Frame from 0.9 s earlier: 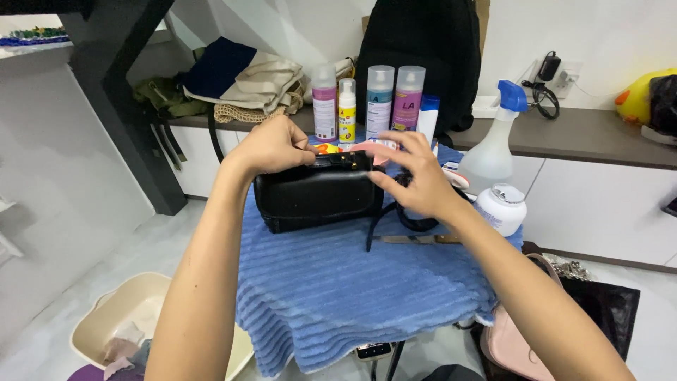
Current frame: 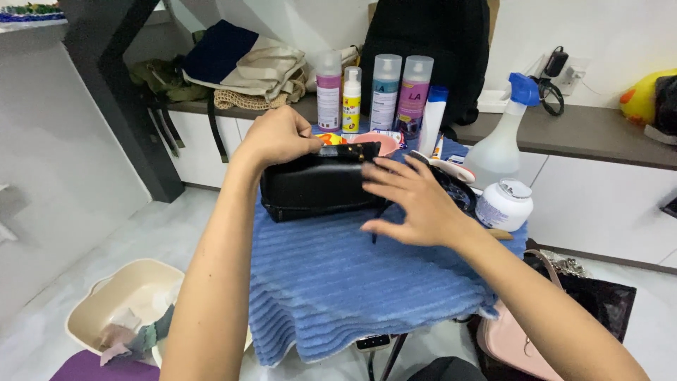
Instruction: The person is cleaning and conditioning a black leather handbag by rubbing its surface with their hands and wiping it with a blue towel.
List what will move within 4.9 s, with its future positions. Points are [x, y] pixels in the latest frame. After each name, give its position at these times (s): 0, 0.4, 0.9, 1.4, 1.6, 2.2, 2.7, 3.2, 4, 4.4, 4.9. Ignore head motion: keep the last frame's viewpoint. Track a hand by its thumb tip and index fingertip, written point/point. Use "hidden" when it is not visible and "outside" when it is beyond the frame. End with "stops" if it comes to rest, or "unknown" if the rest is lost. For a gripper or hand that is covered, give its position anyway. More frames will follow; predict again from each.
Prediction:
right hand: [363, 231]/[366, 189] [355, 232]/[361, 161] [360, 255]/[358, 205] [361, 245]/[354, 215] [367, 185]/[373, 152] [366, 201]/[386, 182] [366, 188]/[413, 141] [368, 182]/[383, 168] [389, 177]/[402, 167] [381, 187]/[389, 178] [325, 200]/[333, 175]

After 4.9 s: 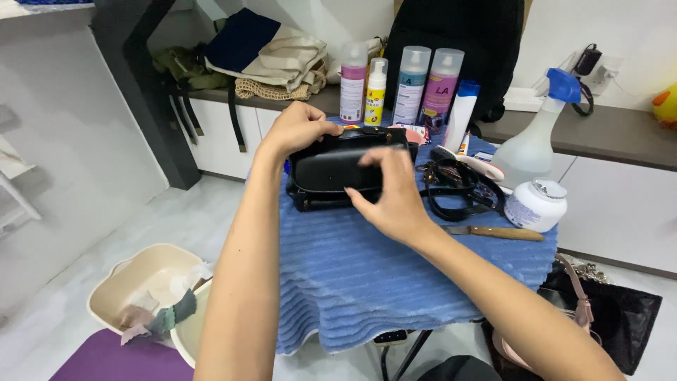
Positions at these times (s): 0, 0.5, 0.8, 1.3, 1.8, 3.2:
right hand: [353, 192]/[364, 166] [330, 183]/[345, 131] [353, 172]/[370, 144] [335, 179]/[352, 135] [339, 175]/[363, 140] [361, 214]/[345, 181]

